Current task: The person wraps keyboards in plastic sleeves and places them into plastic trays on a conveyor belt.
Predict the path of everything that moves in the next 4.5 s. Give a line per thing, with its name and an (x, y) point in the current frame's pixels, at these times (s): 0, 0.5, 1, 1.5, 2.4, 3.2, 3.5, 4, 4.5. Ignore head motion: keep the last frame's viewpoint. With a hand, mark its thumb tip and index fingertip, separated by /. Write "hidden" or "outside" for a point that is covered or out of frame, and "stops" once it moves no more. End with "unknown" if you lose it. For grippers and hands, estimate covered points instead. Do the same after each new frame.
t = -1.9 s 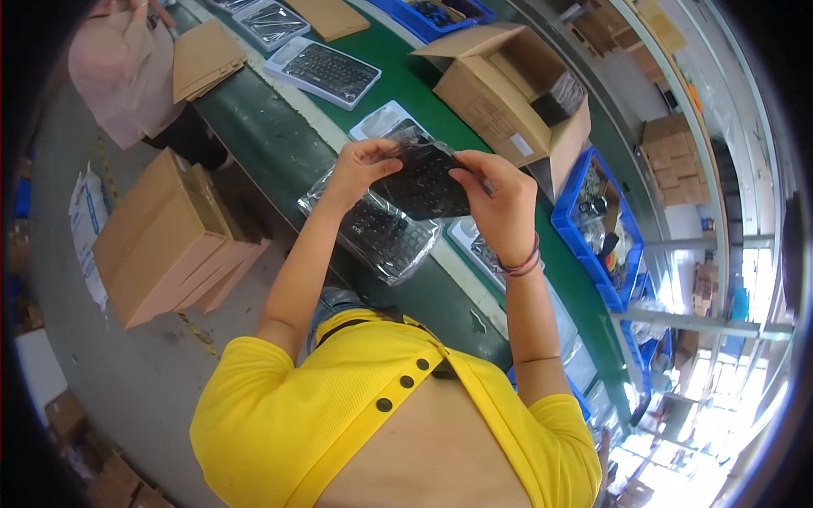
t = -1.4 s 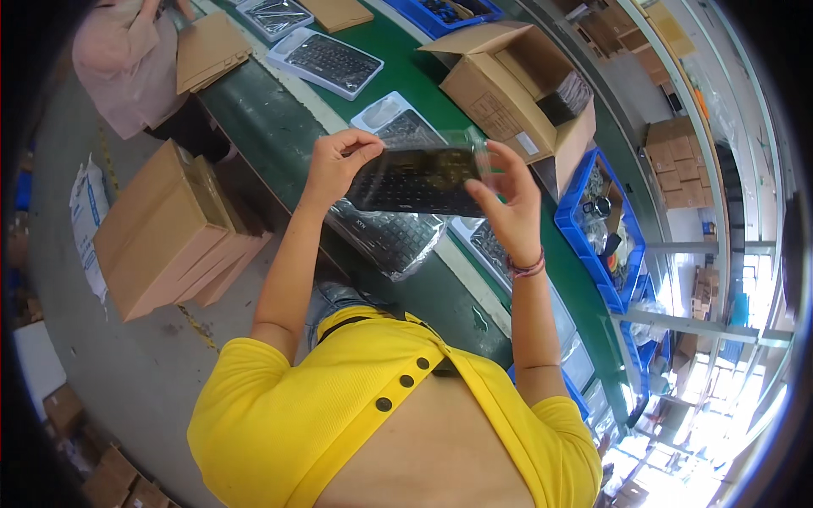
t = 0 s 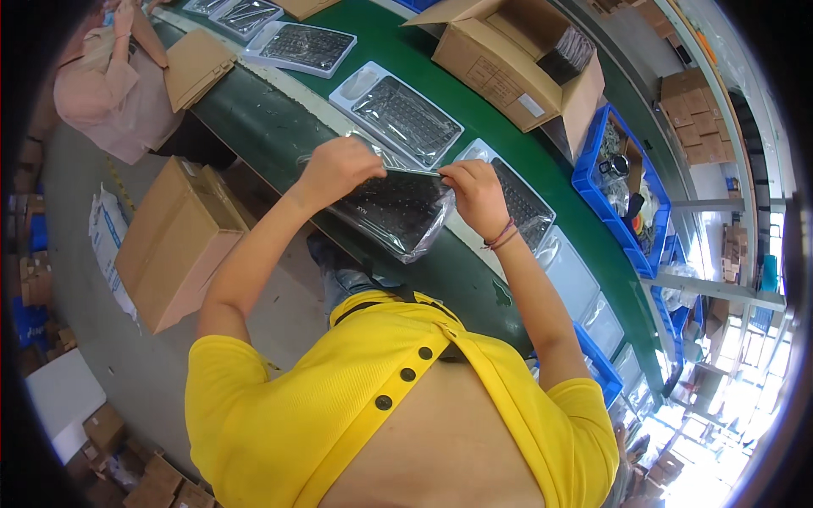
black keyboard in plastic sleeve: (396, 193) (381, 182) (436, 272) (537, 275) (549, 253) (553, 225) (543, 229) (546, 244) (538, 257)
left hand: (375, 174)/(375, 163) (316, 155)/(310, 147) (406, 176)/(404, 195) (536, 196)/(526, 211) (566, 194)/(548, 204) (595, 185)/(575, 185) (610, 218)/(590, 209) (585, 202)/(564, 203) (543, 207)/(522, 214)
right hand: (450, 183)/(446, 173) (448, 174)/(449, 165) (525, 269)/(502, 263) (597, 277)/(583, 272) (581, 255)/(574, 259) (570, 247)/(570, 237) (551, 227)/(551, 223) (567, 258)/(576, 253) (564, 270)/(570, 271)

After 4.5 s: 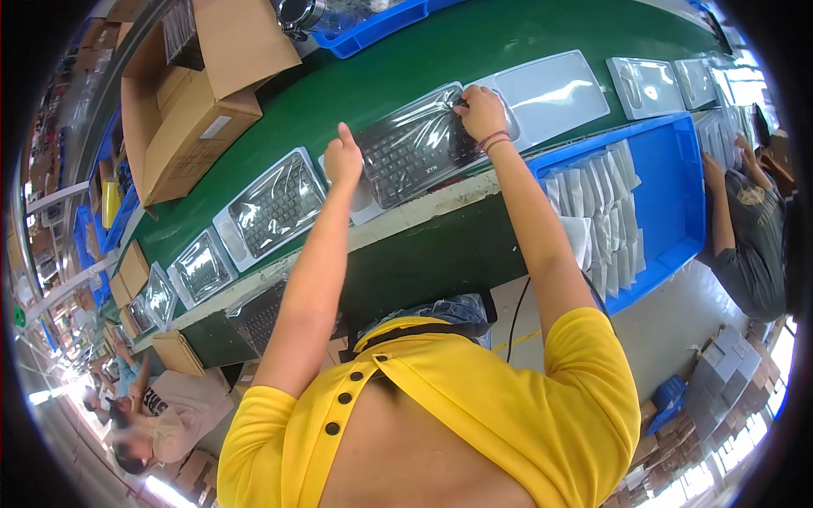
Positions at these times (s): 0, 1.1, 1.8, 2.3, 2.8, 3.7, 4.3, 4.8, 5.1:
black keyboard in plastic sleeve: (417, 147) (402, 152) (355, 180) stops
black keyboard in plastic sleeve: (273, 315) (273, 315) (273, 315) (273, 315) (273, 315) (296, 308) (304, 300) (304, 306) (305, 299)
white plastic tray: (406, 152) (386, 159) (371, 167) (371, 167) (371, 167) (371, 167) (361, 171) (321, 177) (321, 177)
white plastic tray: (542, 100) (542, 100) (542, 100) (542, 100) (542, 100) (542, 100) (542, 100) (542, 100) (471, 112)
left hand: (344, 124)/(351, 148) (384, 205)/(346, 154) (275, 282)/(251, 269) (192, 308)/(182, 316) (169, 299)/(160, 307) (274, 313)/(261, 300) (276, 302)/(263, 289) stops
right hand: (458, 109)/(466, 100) (463, 145)/(443, 105) (304, 272)/(291, 253) (222, 293)/(204, 274) (204, 288)/(190, 285) (300, 291)/(290, 278) (364, 195)/(377, 193) (397, 176)/(417, 169) (450, 152)/(472, 147)

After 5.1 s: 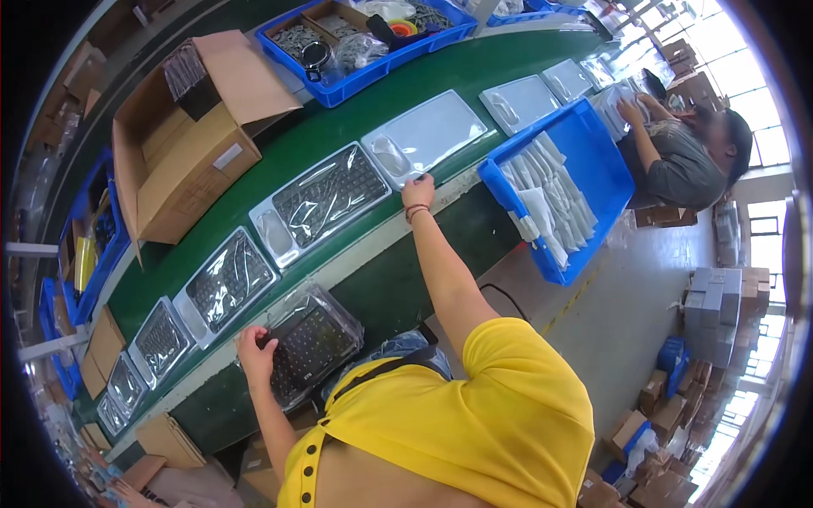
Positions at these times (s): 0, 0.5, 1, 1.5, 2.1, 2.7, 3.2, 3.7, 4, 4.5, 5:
black keyboard in plastic sleeve: (305, 343) (321, 328) (315, 346) (310, 363) (316, 335) (312, 352) (298, 383) (270, 343) (257, 371) (266, 390) (312, 360)
white plastic tray: (424, 138) (354, 185) stops
white plastic tray: (520, 104) (520, 104) (511, 101) (498, 97) (458, 127) stops
left hand: (275, 343)/(263, 335) (287, 304)/(278, 298) (292, 235)/(285, 231) (268, 341)/(261, 341) (281, 332)/(274, 329) (278, 344)/(270, 344) (263, 396)/(255, 385) (240, 388)/(230, 375) (241, 391)/(230, 376) (253, 392)/(251, 389) (296, 369)/(295, 373)
right hand: (410, 181)/(425, 175) (540, 121)/(538, 124) (480, 123)/(482, 113) (476, 102)/(479, 100) (335, 172)/(323, 170) (292, 323)/(288, 317) (300, 367)/(285, 362) (268, 297)/(241, 265) (239, 396)/(238, 381) (273, 378)/(253, 371) (321, 354)/(315, 349)

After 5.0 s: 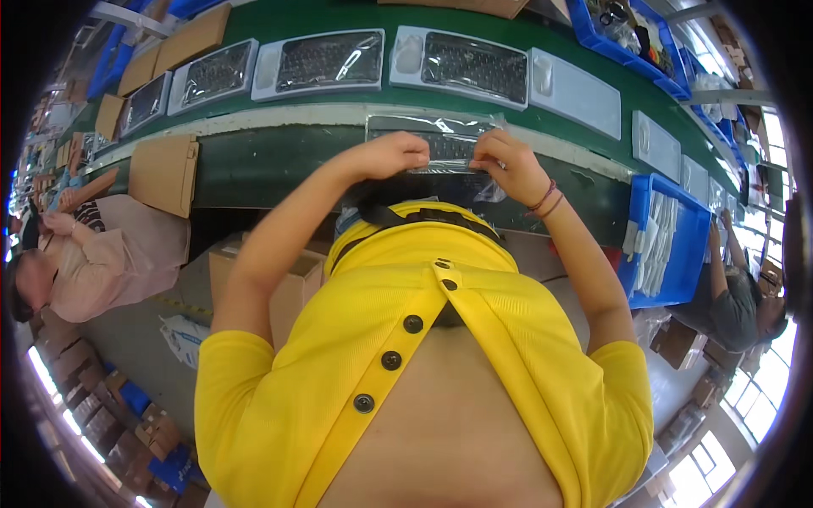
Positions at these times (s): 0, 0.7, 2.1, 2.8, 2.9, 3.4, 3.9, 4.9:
black keyboard in plastic sleeve: (438, 171) (464, 168) (420, 197) (553, 71) (560, 80) (554, 92) (568, 105) (570, 102)
left hand: (426, 162)/(417, 165) (403, 143)/(432, 108) (341, 182)/(360, 171) (565, 30)/(551, 39) (553, 31)/(542, 42) (533, 41)/(524, 58) (534, 69)/(513, 78) (525, 119)/(520, 71)
right hand: (479, 167)/(479, 157) (513, 134)/(512, 143) (483, 165)/(478, 146) (591, 87)/(585, 90) (584, 83)/(580, 89) (579, 101)/(578, 100) (596, 118)/(601, 113) (556, 119)/(564, 108)

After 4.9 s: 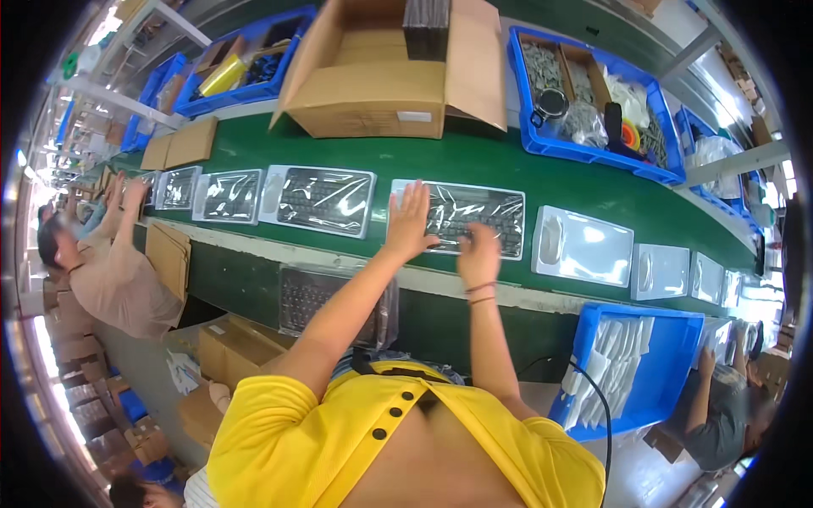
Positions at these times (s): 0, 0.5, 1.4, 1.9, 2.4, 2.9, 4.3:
black keyboard in plastic sleeve: (473, 221) (407, 199) stops
black keyboard in plastic sleeve: (333, 305) (347, 306) (292, 329) (290, 353) (269, 331) (302, 332) (283, 345)
white plastic tray: (457, 218) (394, 198) stops
left hand: (429, 243)/(419, 189) (322, 274)/(320, 259) (290, 311)/(289, 305) (319, 318)/(318, 305) (281, 328)/(277, 317) (275, 320)/(278, 319) (262, 304)/(264, 299)
right hand: (460, 242)/(471, 227) (360, 267)/(360, 263) (319, 318)/(311, 317) (266, 342)/(267, 340) (266, 330)/(263, 329) (321, 324)/(318, 318) (332, 309)/(319, 292)

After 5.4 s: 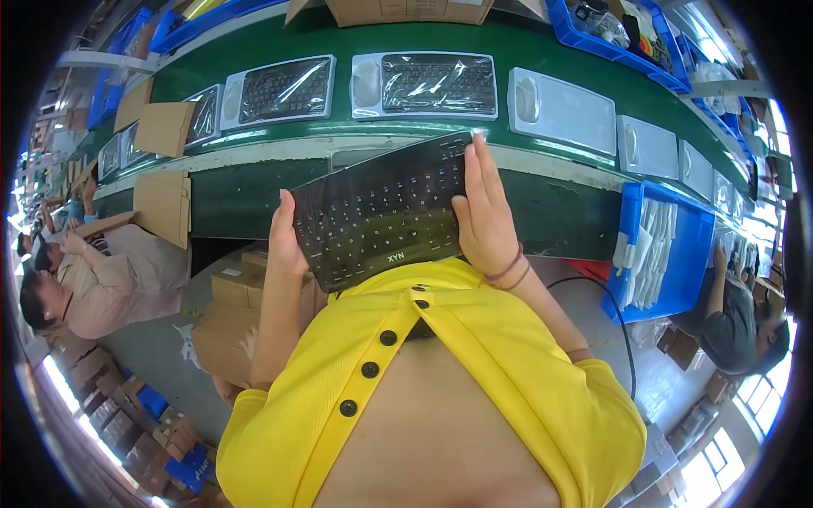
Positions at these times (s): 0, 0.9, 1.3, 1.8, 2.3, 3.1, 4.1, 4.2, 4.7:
black keyboard in plastic sleeve: (384, 213) (531, 115) (548, 120) (552, 121) (550, 116) (534, 94) stops
black keyboard in plastic sleeve: (368, 157) (368, 157) (368, 157) (368, 157) (368, 157) (368, 157) (391, 194) (386, 191) (385, 208)
white plastic tray: (563, 112) (563, 112) (563, 112) (563, 112) (550, 108) (519, 92) stops
left hand: (284, 187)/(327, 187) (507, 51)/(506, 67) (522, 63)/(522, 83) (528, 79)/(508, 95) (520, 125)/(518, 79) (459, 136)/(458, 97) (381, 165)/(376, 142) (377, 165)/(373, 143) (375, 158)/(381, 155)
right hand: (465, 197)/(471, 147) (576, 109)/(572, 103) (593, 119)/(593, 114) (596, 132)/(594, 133) (586, 147)/(593, 142) (480, 147)/(480, 134) (420, 183)/(422, 164) (415, 180)/(414, 164) (442, 178)/(443, 164)

